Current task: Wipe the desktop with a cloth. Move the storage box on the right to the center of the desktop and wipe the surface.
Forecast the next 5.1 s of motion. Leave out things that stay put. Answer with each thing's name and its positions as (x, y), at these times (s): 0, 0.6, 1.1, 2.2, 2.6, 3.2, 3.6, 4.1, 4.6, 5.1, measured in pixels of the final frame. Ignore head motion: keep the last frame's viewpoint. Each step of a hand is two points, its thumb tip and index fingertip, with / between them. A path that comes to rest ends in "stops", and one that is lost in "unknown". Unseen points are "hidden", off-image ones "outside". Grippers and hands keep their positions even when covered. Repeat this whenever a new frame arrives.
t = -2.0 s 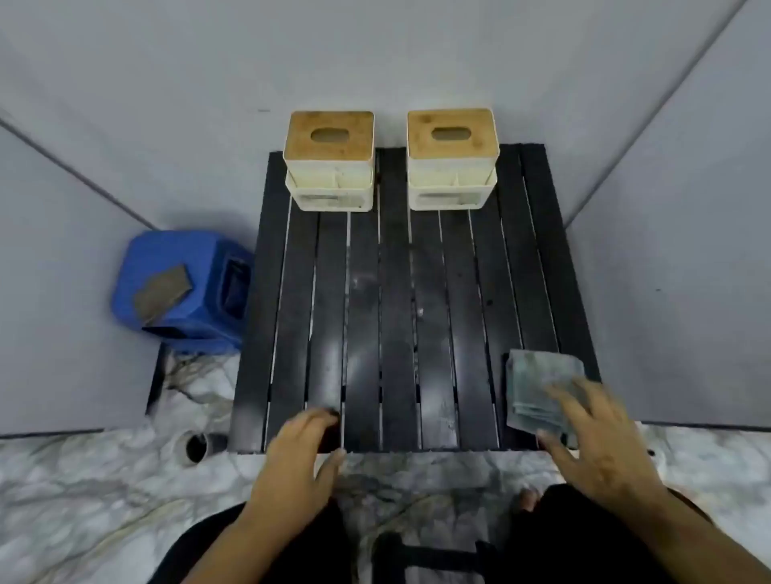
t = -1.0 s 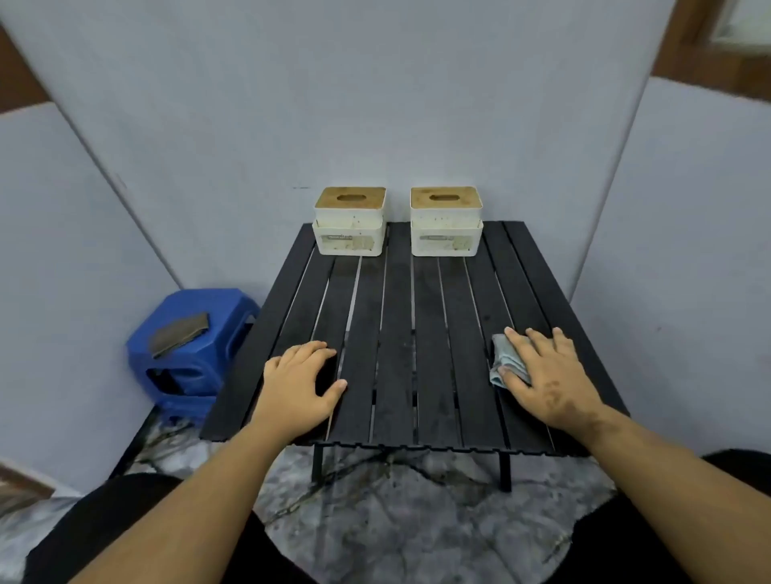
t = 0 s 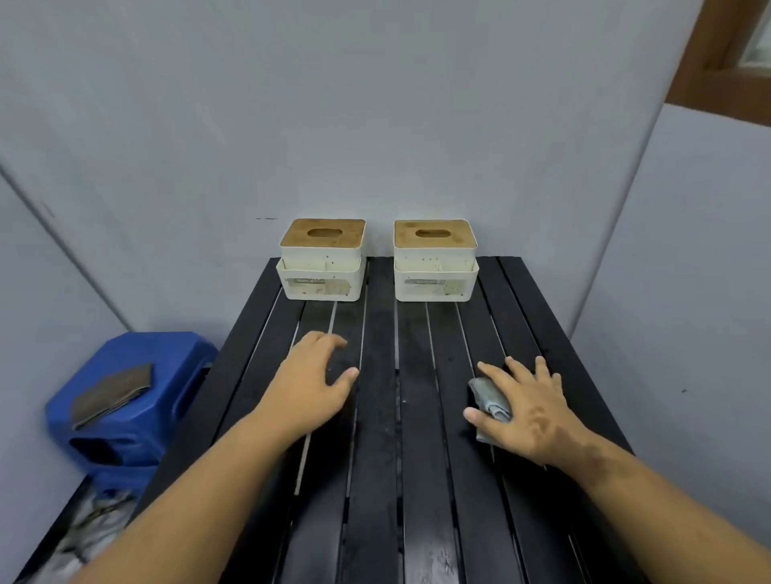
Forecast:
blue-grey cloth: (490, 403) (492, 398) (491, 263) (482, 272) (467, 392) (446, 461) (446, 402) (401, 396) (369, 404) (360, 401)
white storage box with wooden lid: (435, 260) (435, 260) (433, 262) (434, 279) (402, 358) (391, 403) (395, 399) stops
left hand: (353, 370)/(346, 343) (410, 292)/(396, 260) (414, 280)/(401, 245) (415, 298)/(404, 254) (372, 413)/(359, 345) (350, 467)/(335, 394) (353, 465)/(333, 388) (345, 465)/(344, 461) stops
right hand: (463, 409)/(479, 360) (464, 423)/(484, 388) (477, 266)/(484, 263) (448, 309)/(477, 245) (418, 430)/(454, 333) (435, 442)/(456, 374) (438, 392)/(451, 350) (405, 412)/(410, 368) (360, 426)/(376, 363) (356, 402)/(367, 365)

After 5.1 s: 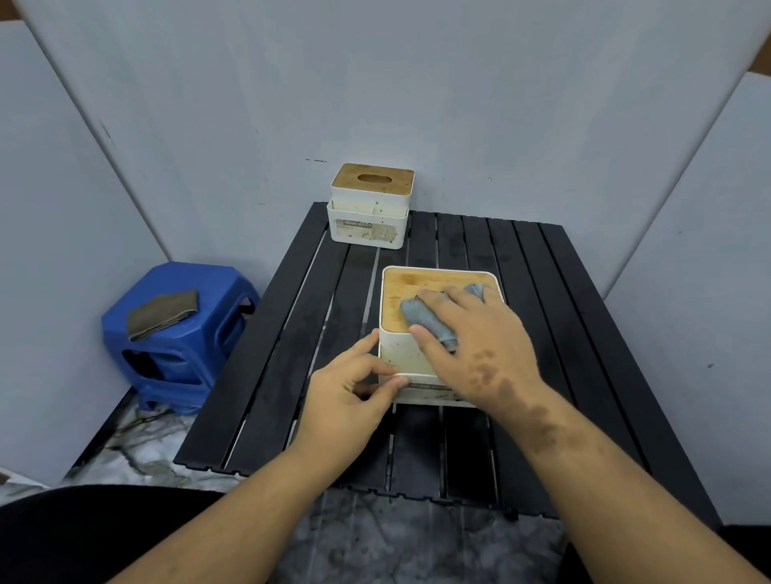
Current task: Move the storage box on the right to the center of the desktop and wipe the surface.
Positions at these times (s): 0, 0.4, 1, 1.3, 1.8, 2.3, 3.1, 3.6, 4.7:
blue-grey cloth: (431, 317) (396, 308) (416, 279) (413, 308) (418, 323) (433, 319) (417, 303) (415, 307) (404, 280)
right hand: (418, 324)/(424, 297) (381, 314)/(380, 282) (408, 277)/(401, 253) (409, 328)/(401, 288) (407, 347)/(395, 310) (421, 342)/(413, 288) (386, 324)/(385, 280) (399, 312)/(404, 262) (391, 286)/(387, 250)

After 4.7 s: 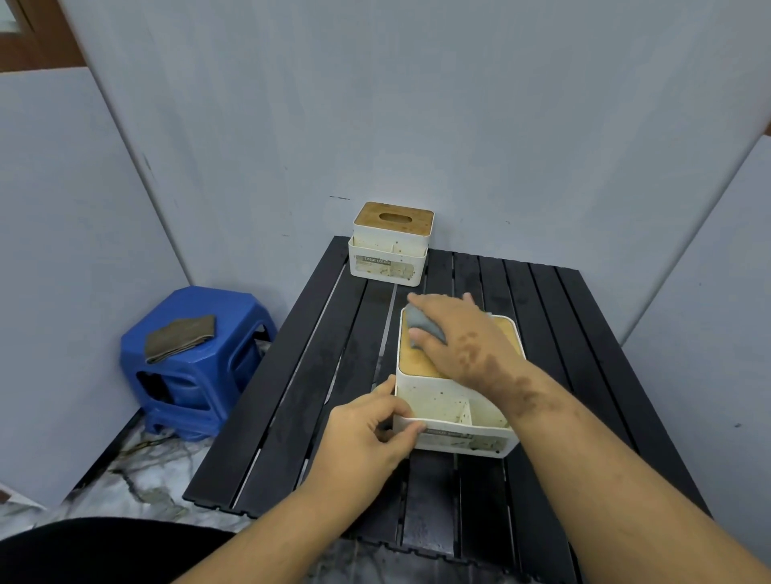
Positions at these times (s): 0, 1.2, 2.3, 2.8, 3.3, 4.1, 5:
blue-grey cloth: (424, 323) (448, 312) (439, 347) (486, 364) (465, 326) (435, 313) (417, 356)
white storage box with wooden lid: (458, 383) (459, 381) (460, 380) (457, 382) (458, 380) (457, 378) (475, 388)
right hand: (411, 328)/(408, 292) (436, 323)/(441, 288) (420, 357)/(418, 319) (477, 388)/(459, 343) (457, 339)/(449, 305) (435, 321)/(422, 293) (401, 380)/(397, 335)

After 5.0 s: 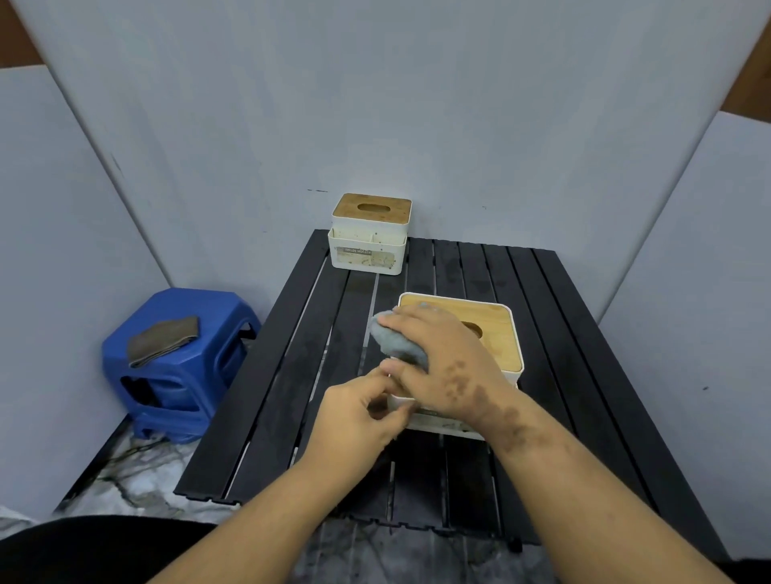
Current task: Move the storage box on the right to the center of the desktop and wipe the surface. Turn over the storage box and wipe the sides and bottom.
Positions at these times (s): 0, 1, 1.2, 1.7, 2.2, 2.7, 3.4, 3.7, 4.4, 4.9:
blue-grey cloth: (398, 338) (457, 294) (410, 320) (487, 322) (466, 310) (464, 327) (527, 384) (514, 364) (547, 364) (551, 356)
white storage box with wooden lid: (455, 366) (451, 363) (452, 362) (452, 363) (454, 364) (452, 364) (456, 367) (454, 364) (473, 326) (487, 327)
left hand: (411, 404)/(409, 405) (413, 405)/(407, 405) (414, 403)/(408, 403) (410, 406)/(405, 411) (410, 404)/(409, 404) (412, 405)/(407, 406) (412, 404)/(409, 405) (396, 390)/(395, 392) (469, 295)/(471, 251) (493, 275)/(491, 255)
right hand: (383, 362)/(377, 319) (444, 299)/(437, 282) (400, 328)/(389, 306) (476, 326)/(462, 309) (455, 312)/(443, 300) (450, 332)/(439, 308) (518, 414)/(505, 366) (500, 386)/(489, 344) (535, 361)/(532, 318) (546, 336)/(544, 306)

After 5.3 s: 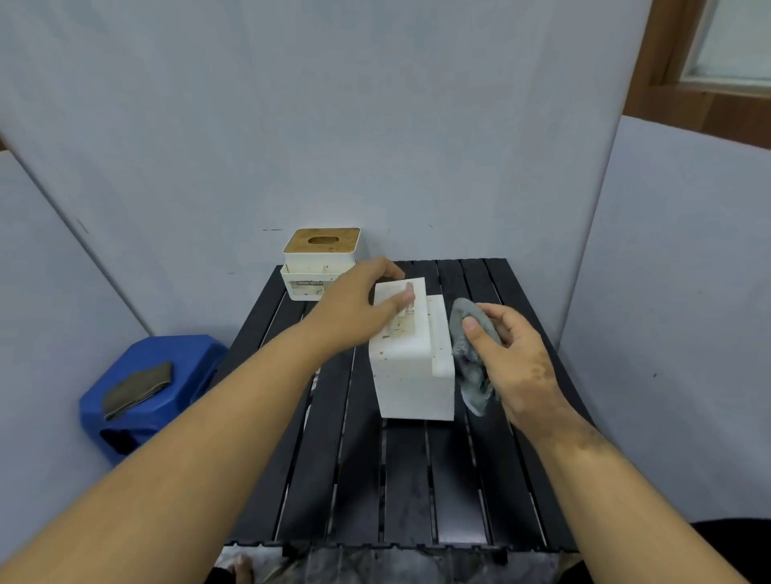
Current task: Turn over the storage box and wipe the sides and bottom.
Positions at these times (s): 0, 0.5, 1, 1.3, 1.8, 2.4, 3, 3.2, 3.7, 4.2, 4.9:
blue-grey cloth: (473, 354) (443, 340) (415, 338) (408, 365) (397, 343) (402, 339) (403, 321) (401, 334) (407, 336) (406, 331) (396, 330)
white storage box with wooden lid: (412, 350) (406, 350) (388, 353) (368, 370) (346, 380) stops
left hand: (408, 292)/(402, 274) (394, 366)/(396, 322) (367, 365)/(370, 322) (353, 382)/(361, 340) (334, 402)/(341, 357) (343, 397)/(342, 362) stops
right hand: (469, 320)/(472, 306) (420, 359)/(435, 317) (396, 360)/(408, 315) (385, 389)/(400, 340) (392, 365)/(373, 328) (394, 362)/(382, 337) (393, 339)/(401, 313) (385, 360)/(384, 329) (401, 356)/(389, 324) (401, 351)/(393, 321) (374, 350)/(370, 326)

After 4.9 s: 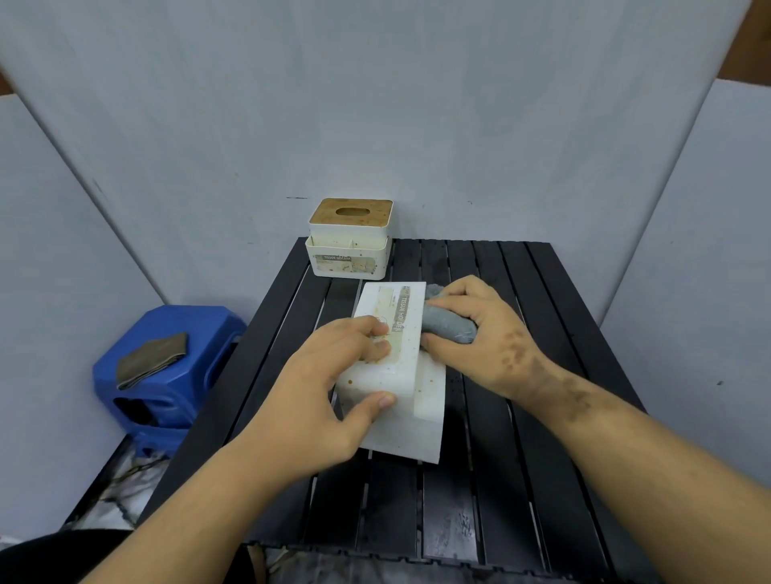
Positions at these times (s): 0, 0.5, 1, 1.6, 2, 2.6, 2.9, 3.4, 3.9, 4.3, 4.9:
blue-grey cloth: (447, 319) (452, 319) (452, 384) (456, 366) (455, 368) (474, 384) (465, 394) (475, 377) (473, 379) (467, 387) (481, 369)
white storage box with wooden lid: (394, 371) (397, 371) (396, 374) (397, 378) (398, 380) (405, 383) (404, 382) (410, 383) (408, 381) (404, 381) (411, 379)
left hand: (390, 395)/(385, 356) (393, 396)/(387, 359) (387, 395)/(382, 354) (390, 398)/(383, 356) (394, 402)/(386, 360) (401, 405)/(394, 362) (400, 404)/(392, 362) (409, 405)/(398, 364) (379, 409)/(356, 342) (388, 409)/(365, 347) (393, 405)/(370, 343)
right hand: (419, 340)/(416, 312) (430, 339)/(420, 317) (430, 412)/(410, 377) (436, 387)/(425, 368) (433, 390)/(423, 373) (470, 405)/(447, 385) (447, 418)/(431, 397) (463, 400)/(445, 381) (451, 403)/(430, 380) (446, 413)/(424, 385) (466, 391)/(450, 371)

